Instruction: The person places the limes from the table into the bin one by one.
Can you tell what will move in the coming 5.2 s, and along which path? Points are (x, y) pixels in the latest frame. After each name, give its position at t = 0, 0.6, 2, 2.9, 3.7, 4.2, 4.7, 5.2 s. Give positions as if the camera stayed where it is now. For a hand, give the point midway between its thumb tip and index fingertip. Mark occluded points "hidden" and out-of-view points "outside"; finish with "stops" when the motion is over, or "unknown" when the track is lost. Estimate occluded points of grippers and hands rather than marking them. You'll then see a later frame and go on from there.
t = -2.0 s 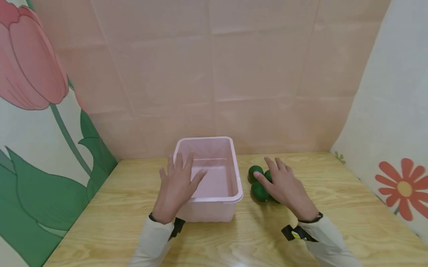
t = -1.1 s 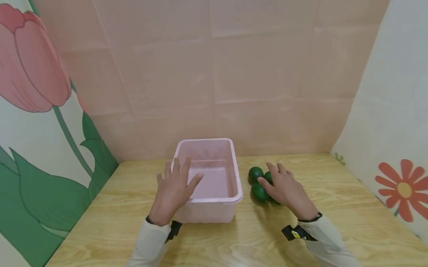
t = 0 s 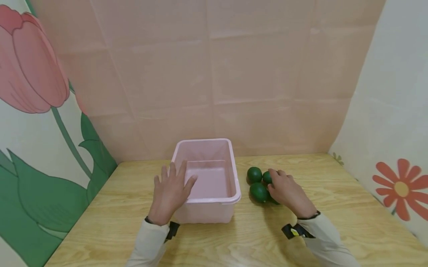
right hand: (278, 178) (278, 184) (280, 188) stops

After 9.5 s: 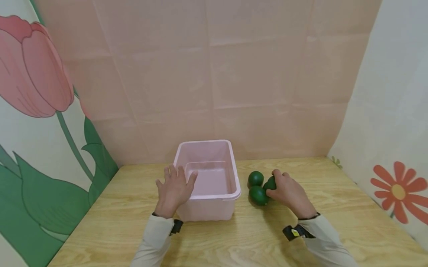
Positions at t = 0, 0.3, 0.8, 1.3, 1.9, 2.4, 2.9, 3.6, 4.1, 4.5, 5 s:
green lime: (272, 183) (272, 183) (271, 182) (271, 181) (271, 180) (270, 179) (269, 178) (269, 177) (268, 177) stops
right hand: (279, 184) (279, 183) (279, 183) (278, 181) (277, 180) (275, 179) (274, 178) (273, 176) (272, 176) stops

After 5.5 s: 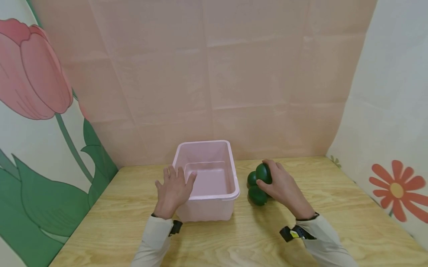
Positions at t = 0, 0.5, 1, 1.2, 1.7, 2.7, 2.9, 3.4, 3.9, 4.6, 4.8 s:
green lime: (264, 174) (263, 172) (262, 172) (262, 171) (260, 171) (259, 170) (258, 169) (255, 170) (252, 172) (248, 173) (247, 172)
right hand: (269, 170) (268, 170) (267, 169) (267, 169) (266, 169) (263, 168) (263, 167) (260, 169) (257, 170) (253, 173) (253, 172)

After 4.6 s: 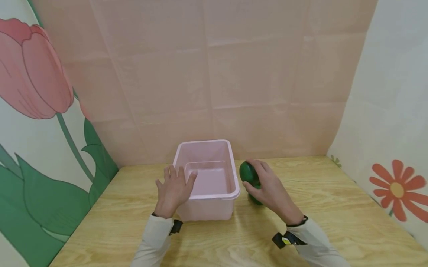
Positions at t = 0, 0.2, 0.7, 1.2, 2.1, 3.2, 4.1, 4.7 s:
green lime: (248, 172) (247, 171) (245, 171) (241, 171) (194, 195) (194, 195) hidden hidden

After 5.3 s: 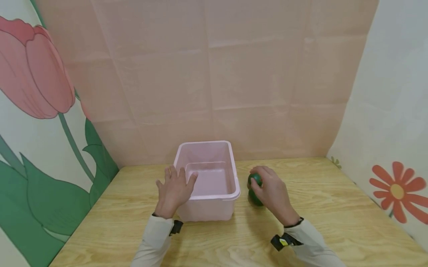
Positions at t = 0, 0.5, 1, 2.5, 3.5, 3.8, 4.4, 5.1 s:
right hand: (260, 176) (262, 177) (262, 177) (264, 175) (267, 173) (269, 172) (271, 171) (275, 171)

